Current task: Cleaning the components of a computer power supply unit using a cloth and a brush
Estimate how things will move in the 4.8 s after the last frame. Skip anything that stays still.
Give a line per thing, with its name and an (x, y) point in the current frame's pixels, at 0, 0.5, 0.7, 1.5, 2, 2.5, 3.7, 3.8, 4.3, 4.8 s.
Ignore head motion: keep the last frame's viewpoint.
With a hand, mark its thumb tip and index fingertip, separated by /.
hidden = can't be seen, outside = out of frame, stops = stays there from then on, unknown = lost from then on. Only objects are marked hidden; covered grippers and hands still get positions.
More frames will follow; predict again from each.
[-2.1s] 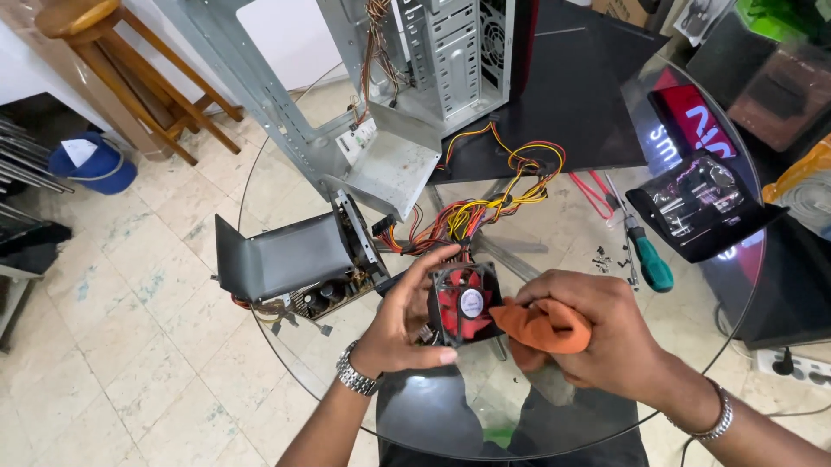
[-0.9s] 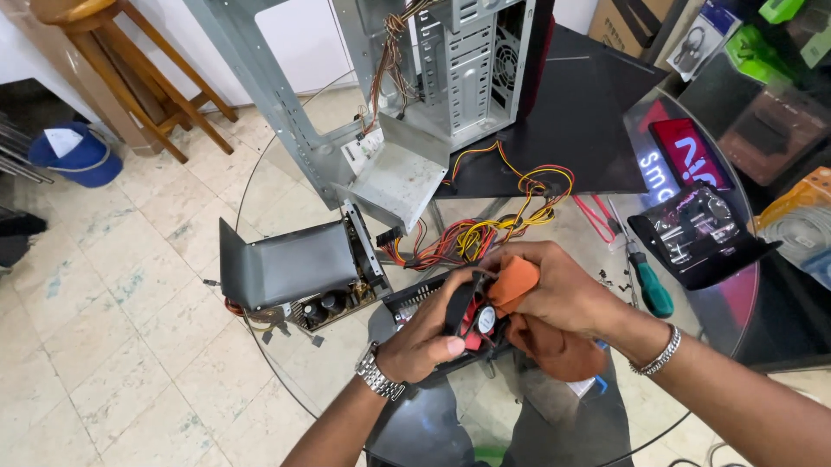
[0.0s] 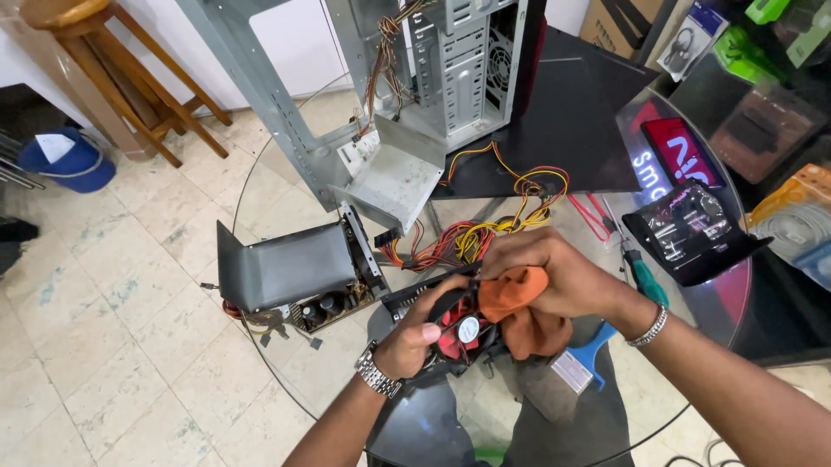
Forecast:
black cooling fan with red blades: (465, 326) (467, 329) (461, 325) (452, 312) (431, 328) stops
orange cloth: (522, 309) (527, 311) (523, 314) (616, 337) (642, 335) (701, 371) outside (282, 448) (218, 414) (196, 458)
light gray U-shaped metal cover: (396, 175) (396, 175) (396, 175) (396, 175) (409, 168) (447, 157) (183, 418) (186, 436) (229, 394) (259, 357)
left hand: (444, 340)/(476, 282) (446, 342)/(476, 277) (435, 339)/(473, 274) (448, 341)/(441, 292) (382, 219)/(391, 221) (385, 186)/(386, 196) outside/(171, 407) outside/(186, 430) outside/(197, 417) (245, 426)/(209, 406)
right hand: (490, 286)/(478, 284) (494, 297)/(488, 293) (496, 300)/(482, 284) (668, 314)/(663, 303) (671, 325)/(661, 286) (758, 340)/(699, 313) outside/(393, 443) outside outside/(238, 434) outside

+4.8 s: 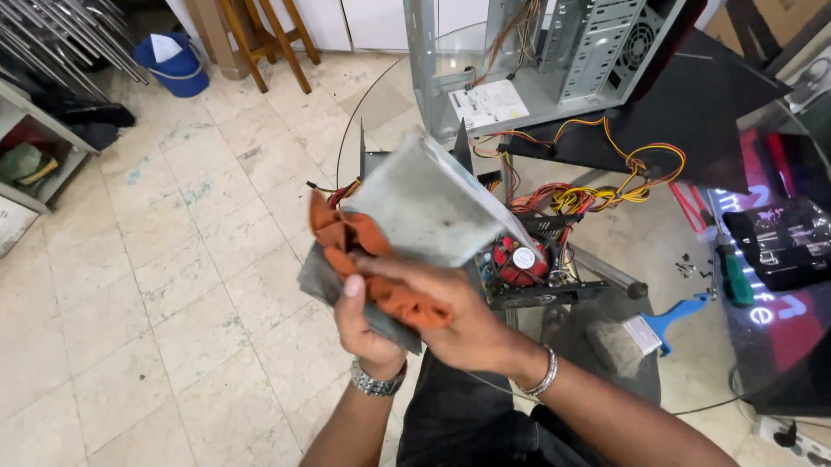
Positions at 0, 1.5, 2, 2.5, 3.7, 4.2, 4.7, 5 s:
orange cloth: (374, 266) (479, 231) (434, 356) (429, 361) (735, 367) outside (690, 125) (696, 146)
light gray U-shaped metal cover: (409, 221) (416, 228) (471, 208) (463, 219) (535, 144) (651, 71) (604, 107) (597, 112)
left hand: (368, 282)/(347, 256) (428, 275)/(341, 209) (462, 315)/(387, 163) (453, 306)/(402, 189) (508, 196)/(517, 125) (656, 61)/(639, 74) (588, 102)/(595, 110) (589, 98)/(585, 98)
right hand: (397, 330)/(364, 299) (486, 239)/(510, 220) (466, 251)/(487, 208) (449, 366)/(443, 325) outside/(812, 323) outside (694, 151)/(686, 137) (718, 121)/(701, 113)

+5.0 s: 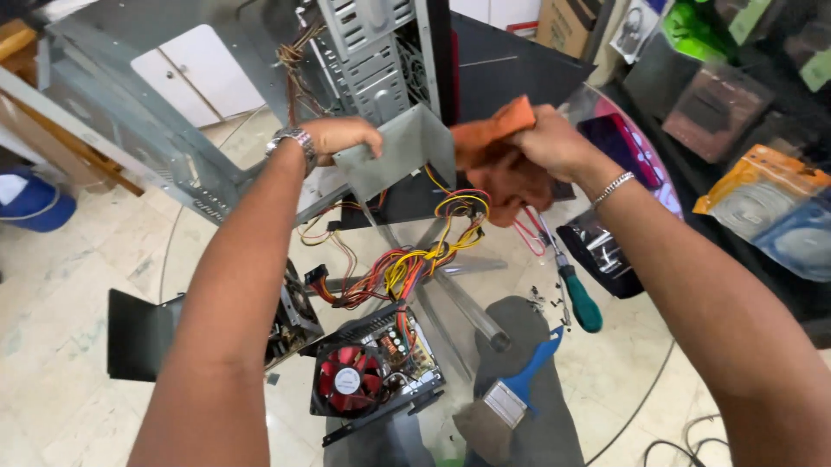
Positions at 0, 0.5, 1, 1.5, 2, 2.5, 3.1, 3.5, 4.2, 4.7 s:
black cooling fan with red blades: (348, 379) (348, 379) (348, 379) (348, 379) (350, 379) (398, 331) (396, 335) (381, 337) (384, 346) (390, 339)
left hand: (382, 151)/(383, 148) (363, 135)/(341, 104) (342, 356)/(331, 309) (371, 325)/(377, 289) (331, 298)/(329, 284) (351, 323)/(350, 284) (356, 324)/(351, 291) (345, 321)/(340, 295) (352, 320)/(365, 301) (362, 399)/(380, 295)
right hand: (504, 140)/(490, 133) (516, 141)/(539, 105) (494, 199)/(478, 191) (403, 297)/(422, 299) (356, 354)/(357, 349) (417, 306)/(416, 302) (416, 326)/(404, 300) (410, 318)/(393, 313) (394, 332)/(388, 333) (420, 341)/(417, 331)

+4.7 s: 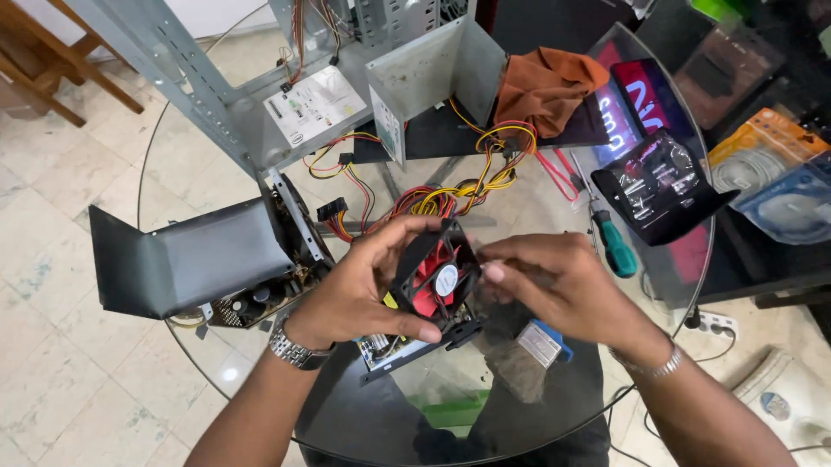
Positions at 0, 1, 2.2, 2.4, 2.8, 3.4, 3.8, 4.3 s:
black cooling fan with red blades: (438, 276) (406, 300) (407, 276) (416, 271) (394, 266) (378, 267) (390, 275) (375, 273)
blue-handled paintbrush: (543, 342) (598, 342) (556, 396) outside outside (417, 299) (429, 261) (444, 275)
left hand: (437, 333)/(444, 223) (422, 357)/(391, 257) (445, 325)/(384, 244) (446, 323)/(389, 236) (416, 320)/(369, 228) (316, 248)/(389, 211) (336, 254)/(390, 223) (324, 271)/(363, 220)
right hand: (492, 273)/(481, 265) (592, 340)/(592, 343) (532, 419)/(539, 417) outside outside (390, 315)/(392, 298) (392, 301)/(399, 285) (419, 288)/(424, 266)

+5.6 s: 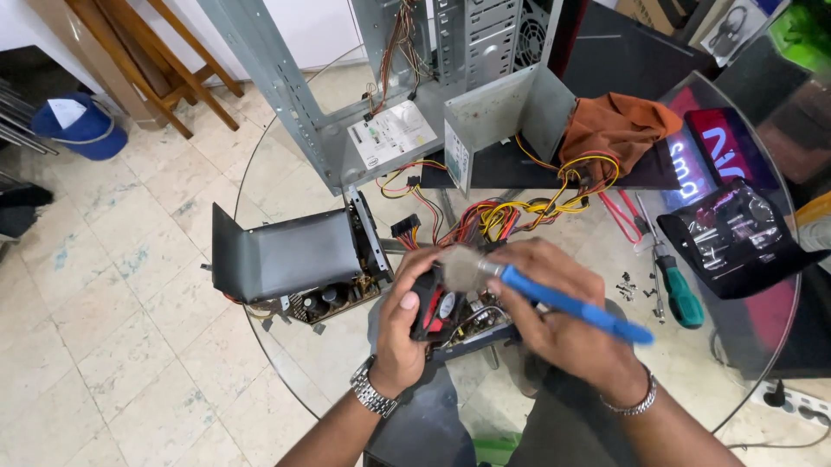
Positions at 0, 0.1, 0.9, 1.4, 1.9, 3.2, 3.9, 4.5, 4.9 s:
black cooling fan with red blades: (439, 305) (439, 304) (422, 298) (421, 307) (426, 314) (418, 309) (426, 310) (420, 304) (420, 304)
blue-handled paintbrush: (514, 279) (522, 292) (503, 296) (499, 308) (503, 281) (478, 313) (468, 322) (474, 313) (492, 308)
left hand: (406, 296)/(447, 263) (409, 295)/(450, 263) (389, 296)/(431, 261) (390, 302)/(432, 260) (397, 308)/(447, 269) (382, 295)/(432, 273) (387, 294)/(439, 273) (370, 292)/(430, 265) (366, 289)/(425, 266)
right hand: (490, 291)/(490, 272) (498, 288)/(498, 267) (487, 315)/(476, 287) (475, 308)/(477, 288) (478, 305)/(466, 286) (464, 320)/(460, 296) (461, 325)/(458, 306) (466, 314)/(459, 300) (477, 317)/(463, 303)

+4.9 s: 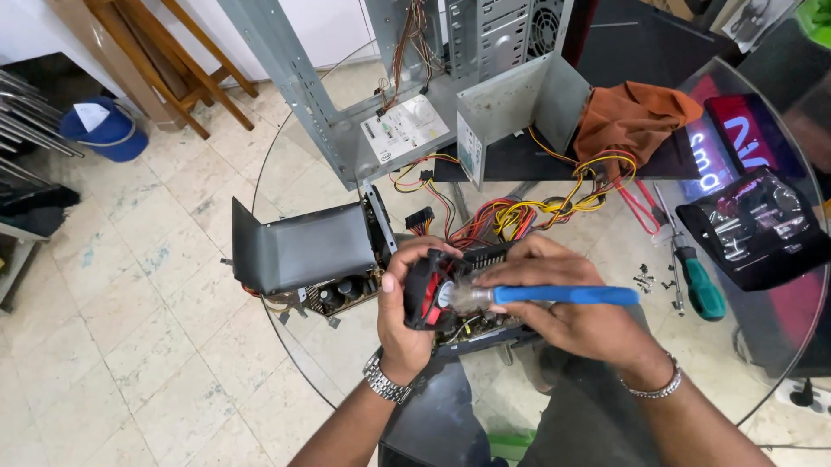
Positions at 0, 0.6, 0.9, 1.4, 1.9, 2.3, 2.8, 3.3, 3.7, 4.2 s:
black cooling fan with red blades: (434, 292) (423, 295) (424, 301) (419, 293) (418, 283) (425, 290) (447, 271) (521, 222) (500, 241) (481, 244)
blue-handled paintbrush: (506, 294) (469, 346) (479, 307) (468, 337) (473, 314) (505, 317) (571, 278) (591, 236) (581, 249) (528, 310)
left hand: (381, 277)/(439, 255) (387, 286)/(426, 261) (378, 299)/(426, 271) (370, 294)/(422, 263) (369, 288)/(418, 258) (371, 289)/(422, 259) (401, 260)/(442, 238) (505, 216)/(494, 207) (509, 244)/(506, 234) (443, 243)/(487, 195)
right hand: (492, 304)/(477, 290) (460, 343)/(450, 311) (459, 333)/(448, 306) (463, 334)/(449, 309) (466, 322)/(458, 293) (492, 318)/(487, 293) (542, 294)/(530, 280) (563, 253)/(555, 240) (559, 269)/(549, 252) (499, 311)/(487, 290)

